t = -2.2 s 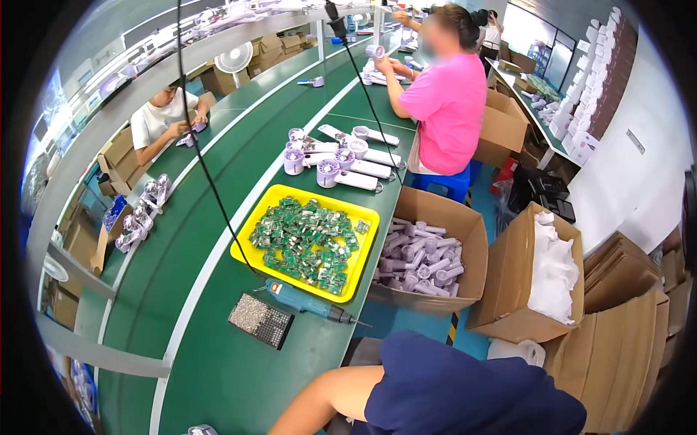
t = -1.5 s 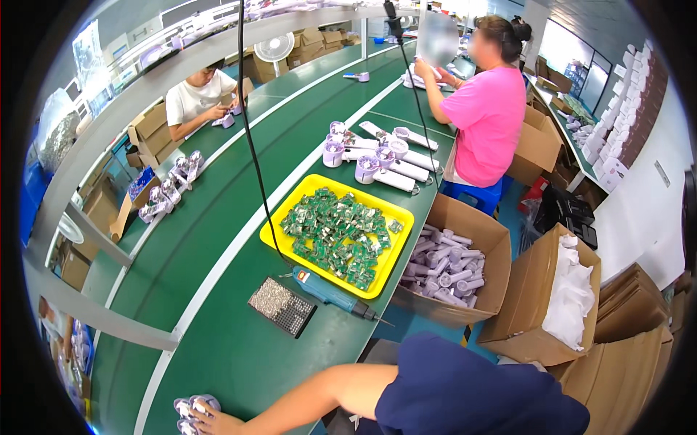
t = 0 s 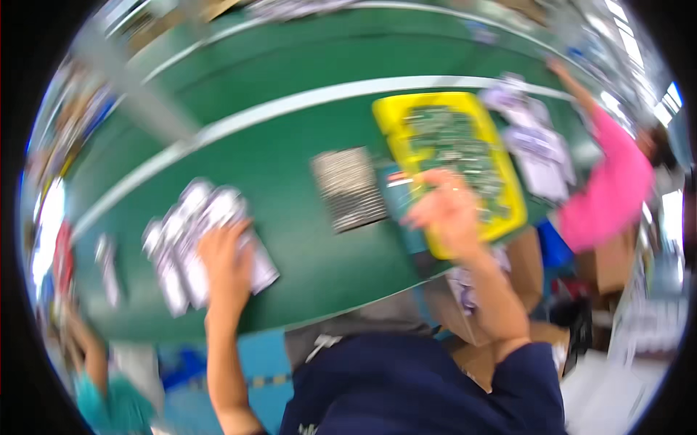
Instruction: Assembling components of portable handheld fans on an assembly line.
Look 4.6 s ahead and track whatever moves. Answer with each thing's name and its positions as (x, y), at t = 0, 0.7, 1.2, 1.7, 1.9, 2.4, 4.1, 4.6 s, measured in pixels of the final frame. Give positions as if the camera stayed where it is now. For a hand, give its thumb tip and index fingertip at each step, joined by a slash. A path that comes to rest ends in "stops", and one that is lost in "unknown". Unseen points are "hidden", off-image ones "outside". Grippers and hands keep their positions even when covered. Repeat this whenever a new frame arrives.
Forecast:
lilac fan housing with white blades: (242, 239) (309, 280) (313, 285) (313, 282) (312, 281) (314, 282) (311, 280) (297, 285)
small green circuit board: hidden (360, 273) (338, 282) (315, 289) (314, 291) (315, 289) (311, 288) (292, 289)
left hand: (240, 253)/(239, 229) (305, 287)/(303, 280) (300, 281)/(294, 276) (301, 280)/(292, 272) (300, 280)/(292, 273) (300, 292)/(295, 280) (299, 287)/(298, 277) (293, 296)/(288, 280)
right hand: (411, 211)/(412, 188) (372, 275)/(348, 247) (341, 297)/(330, 266) (325, 301)/(315, 279) (324, 301)/(314, 279) (321, 293)/(328, 270) (314, 287)/(318, 283) (300, 285)/(316, 291)

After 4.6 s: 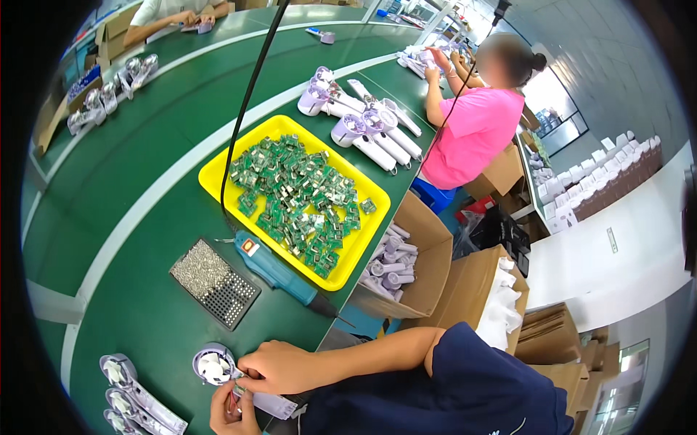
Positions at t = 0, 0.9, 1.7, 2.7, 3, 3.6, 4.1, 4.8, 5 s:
lilac fan housing with white blades: (240, 383) (223, 368) (218, 341) (219, 339) (219, 339) (217, 340) (211, 338) (245, 365) (245, 365)
small green circuit board: (239, 389) (222, 370) (226, 345) (227, 345) (226, 345) (225, 345) (220, 341) hidden hidden
teal electric screwdriver: (283, 274) (271, 279) (284, 218) (262, 271) (257, 248) (262, 241) (253, 258) (271, 224) (272, 219)
left hand: (245, 394)/(230, 383) (226, 376)/(212, 364) (229, 357)/(215, 344) (232, 360)/(214, 349) (231, 358)/(214, 347) (232, 361)/(215, 348) (230, 357)/(209, 341) (233, 315)/(225, 307) (234, 313)/(227, 307)
right hand: (241, 384)/(258, 379) (288, 299)/(281, 265) (351, 223)/(235, 214) (287, 279)/(224, 278) (286, 246)/(217, 257) (296, 234)/(221, 250) (280, 255)/(214, 261) (321, 208)/(231, 238) (325, 210)/(230, 237)

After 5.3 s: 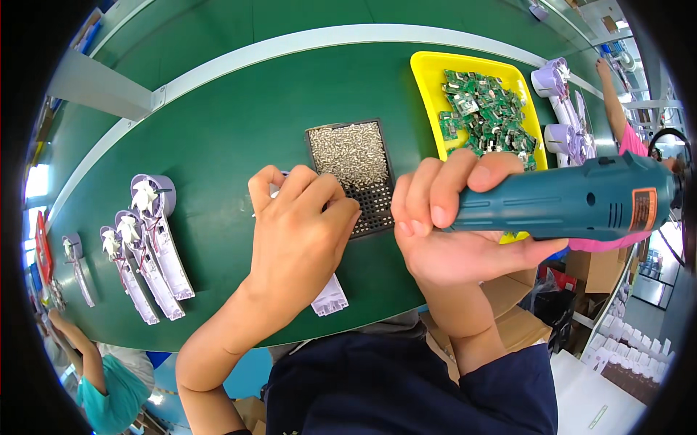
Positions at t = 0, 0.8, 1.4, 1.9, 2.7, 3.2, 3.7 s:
lilac fan housing with white blades: (328, 296) (328, 296) (328, 296) (328, 296) (301, 237) stops
teal electric screwdriver: (534, 203) (536, 215) (539, 224) (534, 217) (461, 300) (379, 307) (349, 331)
tiny silver screw: hidden (357, 244) (359, 260) (363, 263) (297, 254) (285, 253) hidden
left hand: (349, 215)/(348, 215) (351, 250)/(348, 240) (352, 269)/(350, 257) (354, 272)/(352, 261) (308, 264)/(304, 234) (315, 257)/(310, 232) (318, 256)/(312, 232)
right hand: (569, 253)/(486, 170) (582, 245)/(533, 204) (586, 237)/(529, 222) (583, 228)/(525, 217) (454, 317)/(413, 299) (418, 370)/(351, 299) (373, 378)/(320, 310)

